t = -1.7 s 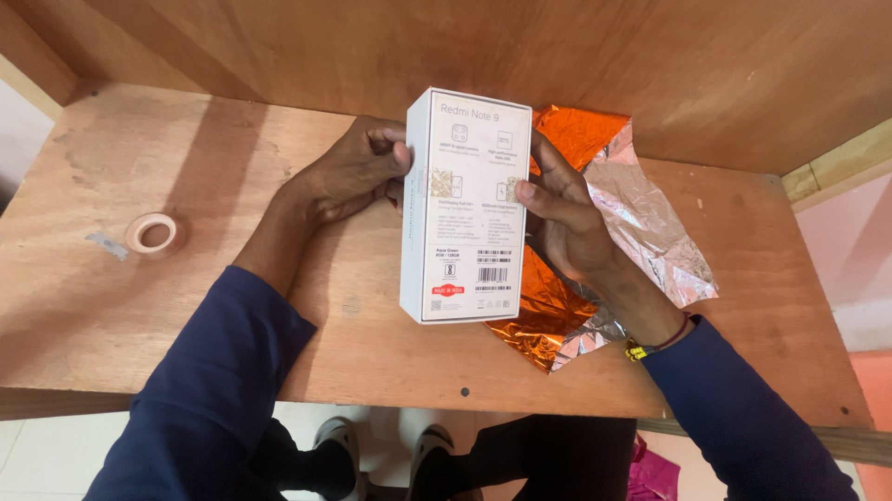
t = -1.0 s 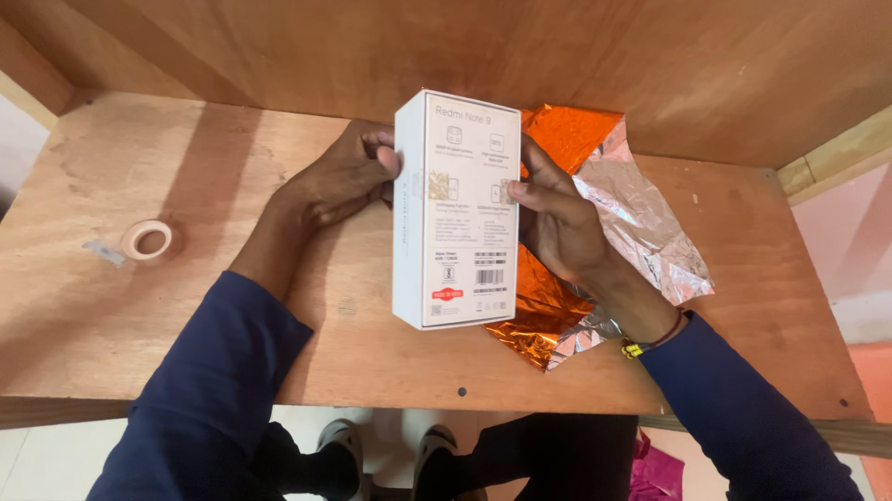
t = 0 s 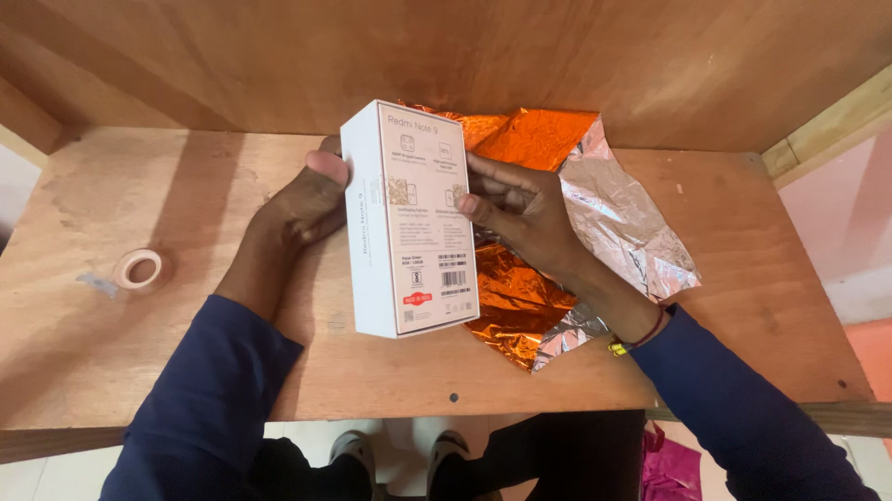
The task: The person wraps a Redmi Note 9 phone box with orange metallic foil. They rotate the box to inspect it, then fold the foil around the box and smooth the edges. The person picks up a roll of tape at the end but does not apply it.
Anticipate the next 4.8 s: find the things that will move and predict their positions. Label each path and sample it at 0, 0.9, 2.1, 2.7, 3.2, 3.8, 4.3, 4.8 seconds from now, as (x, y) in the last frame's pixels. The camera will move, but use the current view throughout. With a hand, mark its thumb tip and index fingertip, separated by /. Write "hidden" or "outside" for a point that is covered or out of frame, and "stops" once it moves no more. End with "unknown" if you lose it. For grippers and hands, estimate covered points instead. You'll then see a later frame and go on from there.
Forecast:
white Redmi Note 9 phone box: (410, 218) (398, 213) (404, 214) (407, 216) (422, 214) (428, 214) (429, 205) (428, 215)
left hand: (317, 163)/(409, 139) (317, 140)/(406, 145) (324, 138)/(403, 151) (335, 142)/(406, 151) (331, 147)/(423, 149) (378, 141)/(401, 126) (349, 102)/(383, 136) (303, 85)/(390, 135)
right hand: (465, 203)/(457, 151) (459, 211)/(457, 201) (491, 211)/(494, 242) (457, 250)/(498, 280) (432, 354)/(468, 263) (507, 267)/(491, 223) (514, 188)/(491, 185) (466, 211)/(461, 156)

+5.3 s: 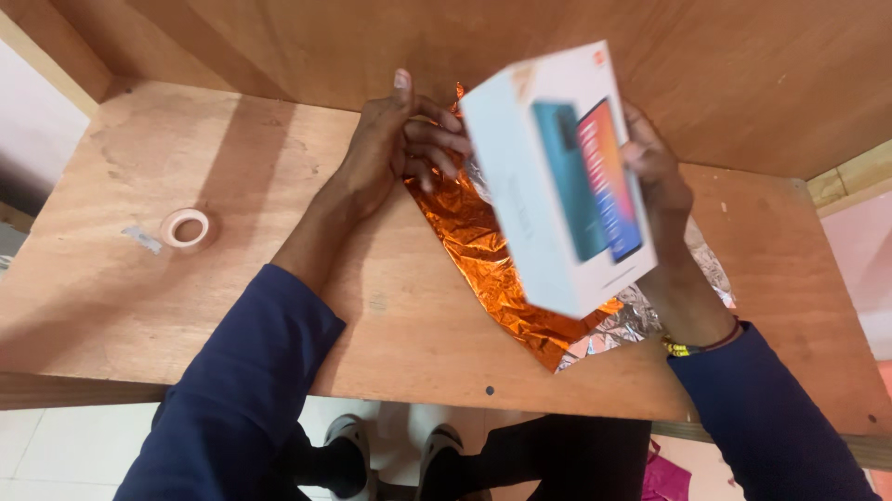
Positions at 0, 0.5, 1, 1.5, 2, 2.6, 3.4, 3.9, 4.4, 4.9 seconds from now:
white Redmi Note 9 phone box: (557, 181) (514, 241) (501, 249) (492, 257) (501, 249) (517, 185) (530, 116) (505, 160) (494, 193) (488, 203)
orange and silver metallic foil sheet: (557, 237) (557, 237) (557, 237) (557, 237) (557, 237) (557, 237) (561, 251) (566, 254) (566, 254) (571, 247)
left hand: (395, 71)/(448, 127) (402, 68)/(442, 135) (464, 128)/(455, 157) (436, 116)/(460, 155) (457, 165)/(472, 160) (456, 107)/(441, 132) (409, 74)/(431, 122) (403, 73)/(431, 123) (395, 75)/(416, 115) (350, 51)/(420, 106)
right hand: (632, 153)/(597, 108) (567, 168)/(565, 146) (572, 216)/(523, 146) (509, 258)/(489, 177) (542, 212)/(510, 164) (650, 125)/(586, 131) (545, 216)/(585, 98) (532, 239)/(538, 134) (532, 239)/(553, 117) (516, 267)/(520, 142)

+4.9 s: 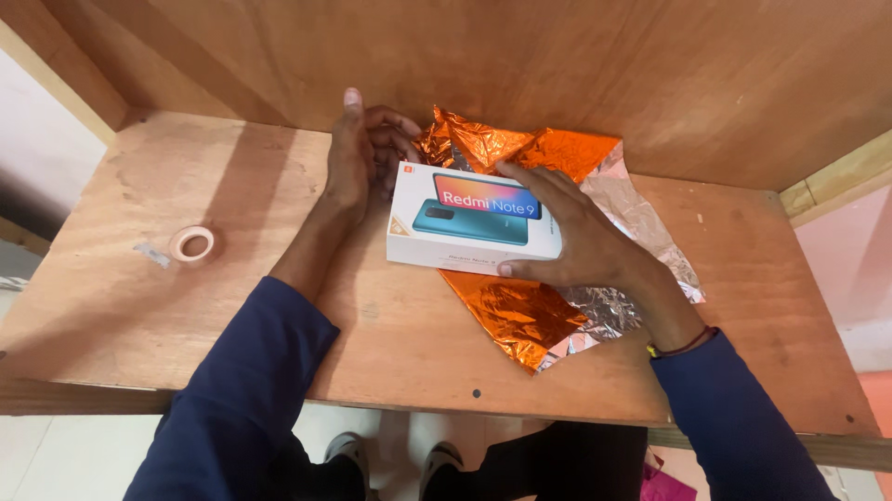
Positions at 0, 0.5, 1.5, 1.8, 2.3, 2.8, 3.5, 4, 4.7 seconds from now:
white Redmi Note 9 phone box: (474, 220) (466, 222) (468, 239) (449, 270) (449, 277) (450, 275) (455, 275) (453, 277) (446, 256)
orange and silver metallic foil sheet: (551, 257) (551, 257) (555, 251) (542, 250) (544, 238) (541, 236) (539, 246) (540, 236) (555, 236)
left hand: (346, 90)/(410, 136) (326, 82)/(401, 117) (422, 310)/(428, 197) (418, 345)/(410, 241) (420, 344)/(406, 243) (421, 351)/(408, 240) (425, 348)/(407, 240) (425, 350)/(410, 240) (401, 301)/(364, 214)
right hand: (502, 278)/(501, 164) (520, 235)/(520, 151) (538, 232)/(524, 199) (504, 248)/(497, 221) (582, 153)/(583, 136) (595, 141)/(599, 132) (522, 198)/(527, 187) (591, 153)/(609, 108) (489, 253)/(484, 211)

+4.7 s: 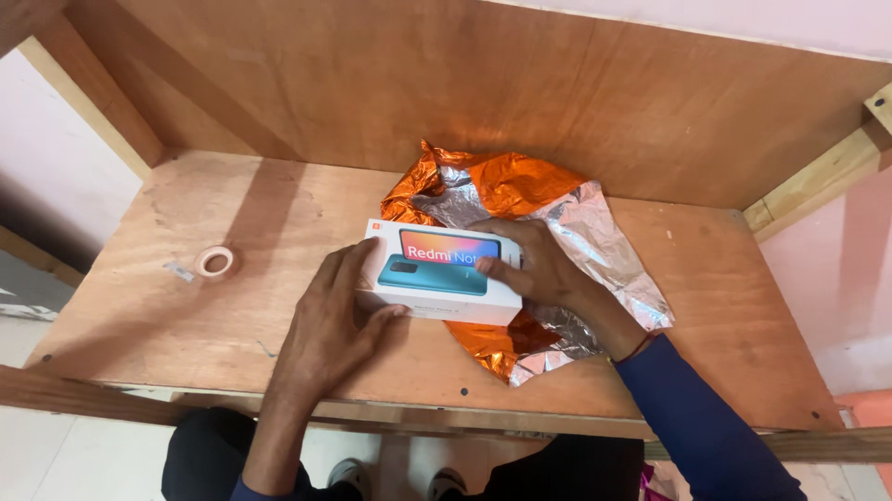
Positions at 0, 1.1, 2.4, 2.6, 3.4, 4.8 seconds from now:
white Redmi Note 9 phone box: (440, 270) (578, 263) (500, 267) (502, 268) (508, 242) (504, 237)
orange and silver metallic foil sheet: (537, 250) (547, 255) (491, 267) (500, 305) (494, 313) (462, 310)
left hand: (401, 309)/(369, 234) (430, 228)/(458, 200) (401, 344)/(402, 331) (384, 372)/(381, 352) (377, 295)/(356, 272) (303, 323)/(245, 300)
right hand: (478, 267)/(475, 231) (632, 302)/(582, 217) (546, 307)/(509, 222) (549, 308)/(516, 218) (508, 215)/(510, 166) (481, 156)/(484, 138)

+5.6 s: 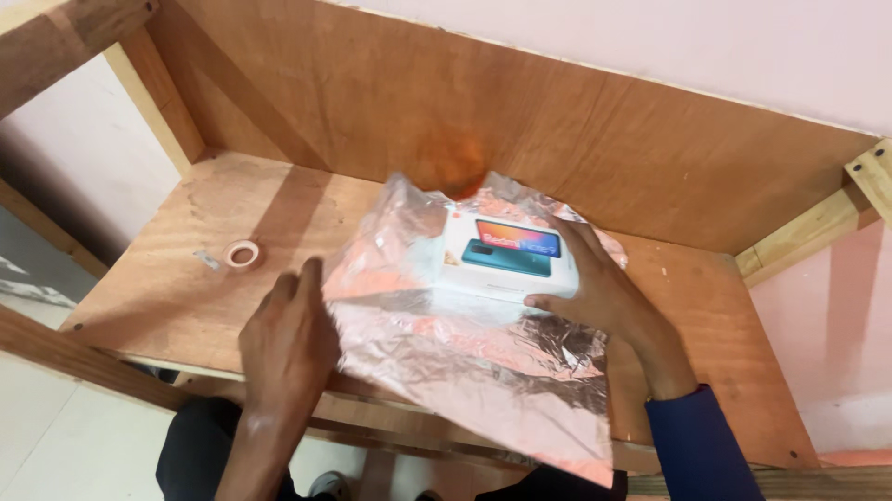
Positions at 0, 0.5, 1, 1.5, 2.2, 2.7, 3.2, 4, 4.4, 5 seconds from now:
white Redmi Note 9 phone box: (507, 259) (487, 253) (471, 268) (469, 267) (471, 271) (471, 270) (475, 269) (475, 264) (467, 260) (459, 252)
orange and silver metallic foil sheet: (481, 317) (458, 310) (451, 311) (452, 307) (464, 318) (460, 305) stops
left hand: (313, 310)/(316, 269) (396, 334)/(412, 307) (411, 307)/(390, 252) (412, 304)/(386, 247) (404, 319)/(392, 254) (396, 308)/(413, 246) (386, 315)/(406, 240) (392, 313)/(413, 247) (393, 307)/(403, 248) (400, 313)/(402, 239)
right hand: (531, 307)/(550, 218) (511, 298)/(542, 212) (505, 312)/(538, 218) (519, 341)/(535, 245) (531, 314)/(559, 233) (525, 312)/(548, 235) (529, 309)/(549, 237) (531, 296)/(551, 238) (495, 297)/(508, 234) (488, 275)/(493, 237)

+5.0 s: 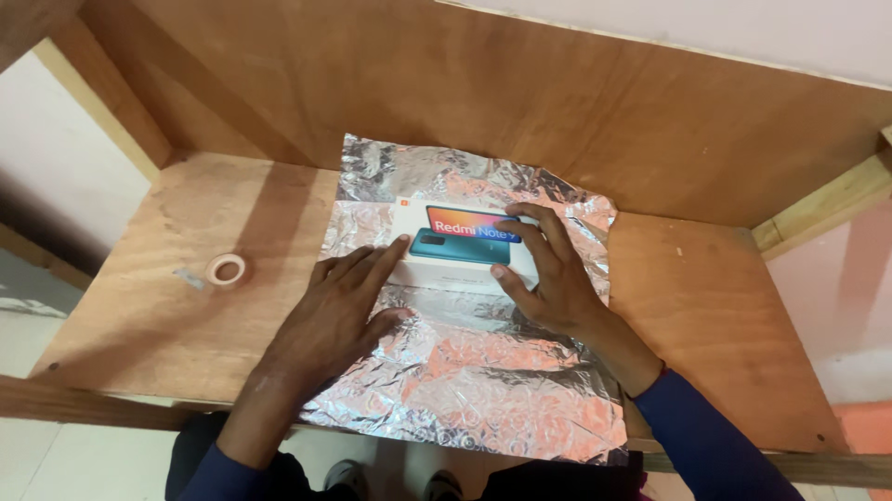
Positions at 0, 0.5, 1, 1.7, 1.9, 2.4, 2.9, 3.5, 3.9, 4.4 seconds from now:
right hand: (496, 269)/(499, 228) (501, 280)/(501, 230) (494, 277)/(500, 232) (520, 261)/(509, 239) (558, 225)/(549, 223) (589, 191)/(608, 199) (611, 178)/(627, 160) (580, 194)/(584, 183) (602, 200)/(591, 196) (568, 212)/(575, 216)

